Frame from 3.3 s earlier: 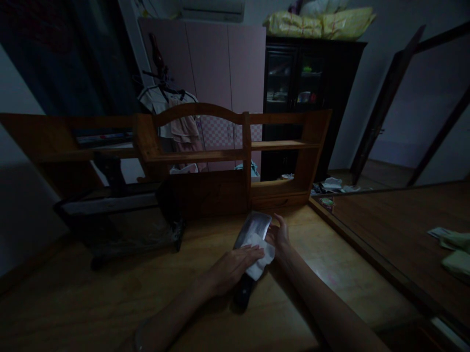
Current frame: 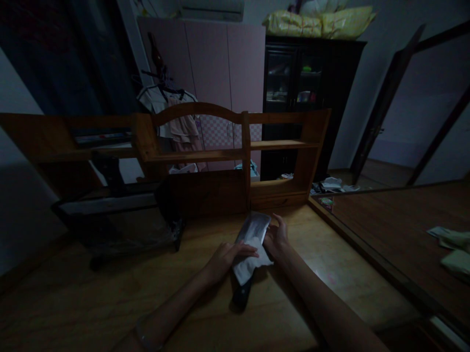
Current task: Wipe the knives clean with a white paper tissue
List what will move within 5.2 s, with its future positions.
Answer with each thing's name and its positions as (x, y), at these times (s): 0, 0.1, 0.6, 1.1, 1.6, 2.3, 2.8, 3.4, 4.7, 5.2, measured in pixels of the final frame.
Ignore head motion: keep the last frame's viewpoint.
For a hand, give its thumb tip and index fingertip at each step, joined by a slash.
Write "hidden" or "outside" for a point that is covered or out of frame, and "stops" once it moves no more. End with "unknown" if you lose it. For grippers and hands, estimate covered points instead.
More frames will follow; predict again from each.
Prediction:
white paper tissue: (250, 261) (250, 261) (240, 261) (240, 261) (244, 259) (253, 257) (253, 258) (251, 249) (241, 240) (234, 231)
left hand: (243, 241)/(258, 252) (242, 238)/(256, 251) (236, 237)/(248, 249) (233, 233)/(248, 245) (238, 236)/(252, 249) (257, 265)/(263, 257) (260, 264)/(263, 264) (251, 254)/(259, 253) (240, 252)/(253, 238) (231, 237)/(237, 223)

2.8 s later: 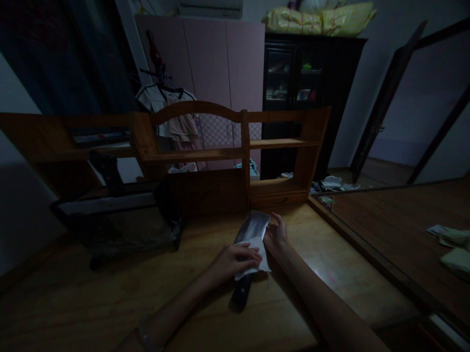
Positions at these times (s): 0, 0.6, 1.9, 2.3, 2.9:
white paper tissue: (253, 257) (250, 248) (241, 240) (233, 230) (233, 256)
left hand: (259, 263)/(262, 263) (251, 253)/(259, 252) (240, 251)/(252, 237) (231, 236)/(237, 222) (242, 241)/(246, 239)
right hand: (272, 214)/(267, 217) (271, 214)/(267, 217) (271, 214)/(268, 218) (264, 213)/(261, 212) (255, 218)/(258, 210)

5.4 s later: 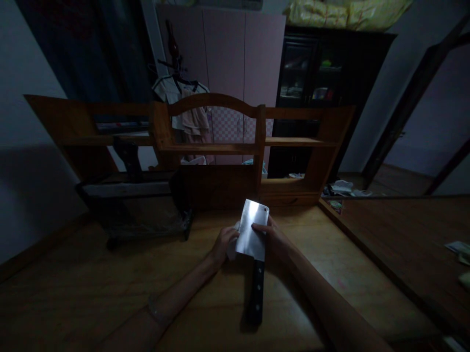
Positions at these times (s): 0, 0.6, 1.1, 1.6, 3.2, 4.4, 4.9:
steel cleaver with black handle: hidden (252, 246) (261, 245) (272, 233) (276, 219) (272, 218) (277, 217)
white paper tissue: (233, 244) (230, 240) (233, 254) (233, 254) (233, 254) (265, 242) (265, 237)
left hand: (239, 232)/(241, 234) (235, 225)/(237, 223) (235, 217)/(236, 206) (268, 271)/(271, 276) (264, 238)/(265, 231) (263, 243)/(266, 225) (256, 239)/(265, 226)

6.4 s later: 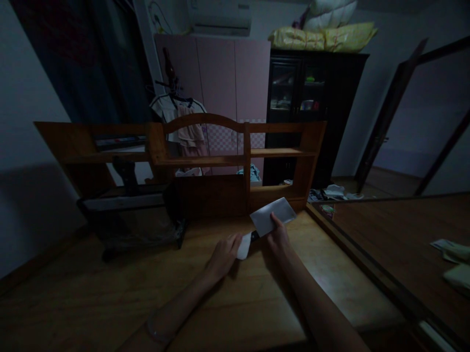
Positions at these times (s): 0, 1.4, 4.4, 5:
steel cleaver with black handle: (266, 223) (262, 224) (260, 225) (257, 225)
left hand: (241, 237)/(245, 243) (251, 251)/(257, 234) (247, 243)/(247, 242) (249, 244)/(251, 249)
right hand: (271, 215)/(268, 213) (265, 217)/(262, 215) (265, 217)/(263, 216) (261, 215)/(258, 215)

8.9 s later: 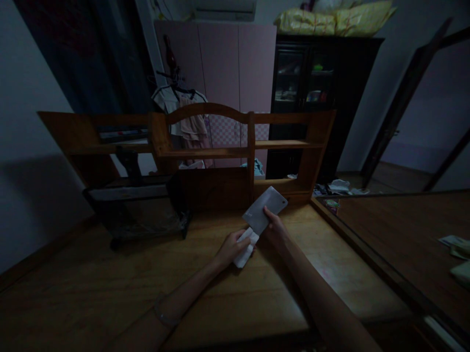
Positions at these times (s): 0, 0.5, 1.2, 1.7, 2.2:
steel cleaver with black handle: (260, 217) (261, 217) (266, 216) (267, 217) (270, 218)
white paper tissue: (245, 247) (246, 247) (250, 235) (254, 232) (256, 232)
left hand: (253, 238)/(254, 239) (252, 238)/(254, 239) (248, 231)/(251, 223) (248, 241)/(258, 226) (253, 244)/(264, 233)
right hand: (264, 208)/(260, 208) (265, 208)/(260, 208) (269, 210)/(267, 208) (270, 210)/(270, 208) (274, 210)/(273, 208)

